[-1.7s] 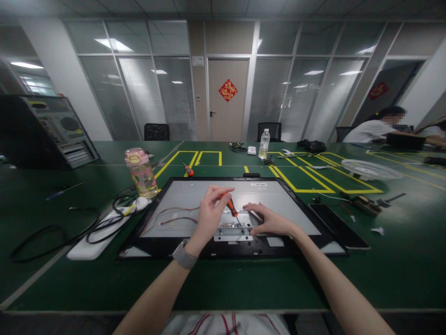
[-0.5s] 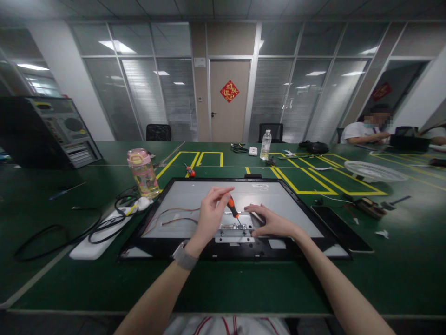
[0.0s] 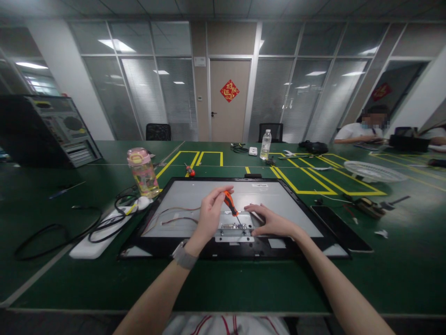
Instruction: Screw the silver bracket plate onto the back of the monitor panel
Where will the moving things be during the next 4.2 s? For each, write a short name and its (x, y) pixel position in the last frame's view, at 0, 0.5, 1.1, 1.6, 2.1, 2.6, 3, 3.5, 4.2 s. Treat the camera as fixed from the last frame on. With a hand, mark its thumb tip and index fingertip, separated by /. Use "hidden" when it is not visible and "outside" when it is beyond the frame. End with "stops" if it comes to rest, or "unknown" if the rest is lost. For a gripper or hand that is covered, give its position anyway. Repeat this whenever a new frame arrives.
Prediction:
left hand: (227, 192)/(234, 189) (231, 195)/(235, 191) (226, 193)/(234, 188) (231, 196)/(235, 188) (231, 197)/(235, 188) (229, 196)/(235, 186) (231, 197)/(236, 187) (236, 200)/(237, 197) (232, 197)/(237, 191)

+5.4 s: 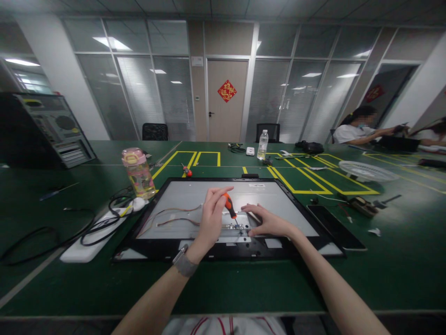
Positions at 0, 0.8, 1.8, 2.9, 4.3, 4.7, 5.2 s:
orange and black screwdriver: (231, 208) (230, 211) (231, 208) (232, 209) (216, 203) (193, 193) (192, 194)
left hand: (225, 196)/(233, 190) (229, 198)/(232, 191) (224, 195)/(231, 187) (230, 199)/(234, 190) (222, 193)/(217, 185) (193, 180)/(185, 174) (192, 179)/(184, 174)
right hand: (248, 236)/(241, 212) (248, 236)/(240, 212) (248, 237)/(240, 212) (248, 236)/(240, 212) (249, 236)/(241, 212) (229, 230)/(225, 233) (226, 238)/(218, 236)

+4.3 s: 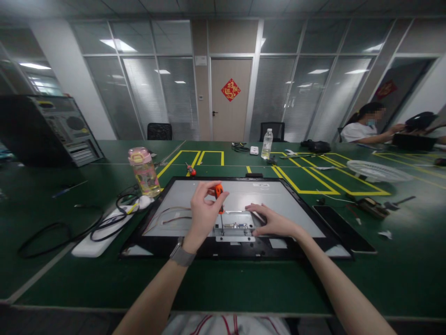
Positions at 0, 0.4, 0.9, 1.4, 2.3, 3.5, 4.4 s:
orange and black screwdriver: (220, 202) (197, 191) (196, 192) (204, 195) (219, 203) stops
left hand: (226, 192)/(221, 184) (197, 178)/(189, 173) (196, 177)/(188, 173) (206, 182)/(201, 175) (224, 194)/(220, 185) (214, 189)/(223, 189) (216, 189)/(222, 185)
right hand: (253, 235)/(245, 211) (233, 228)/(229, 231) (229, 237)/(222, 235) (228, 240)/(221, 236) (245, 227)/(242, 199) (250, 235)/(243, 207) (248, 235)/(243, 210)

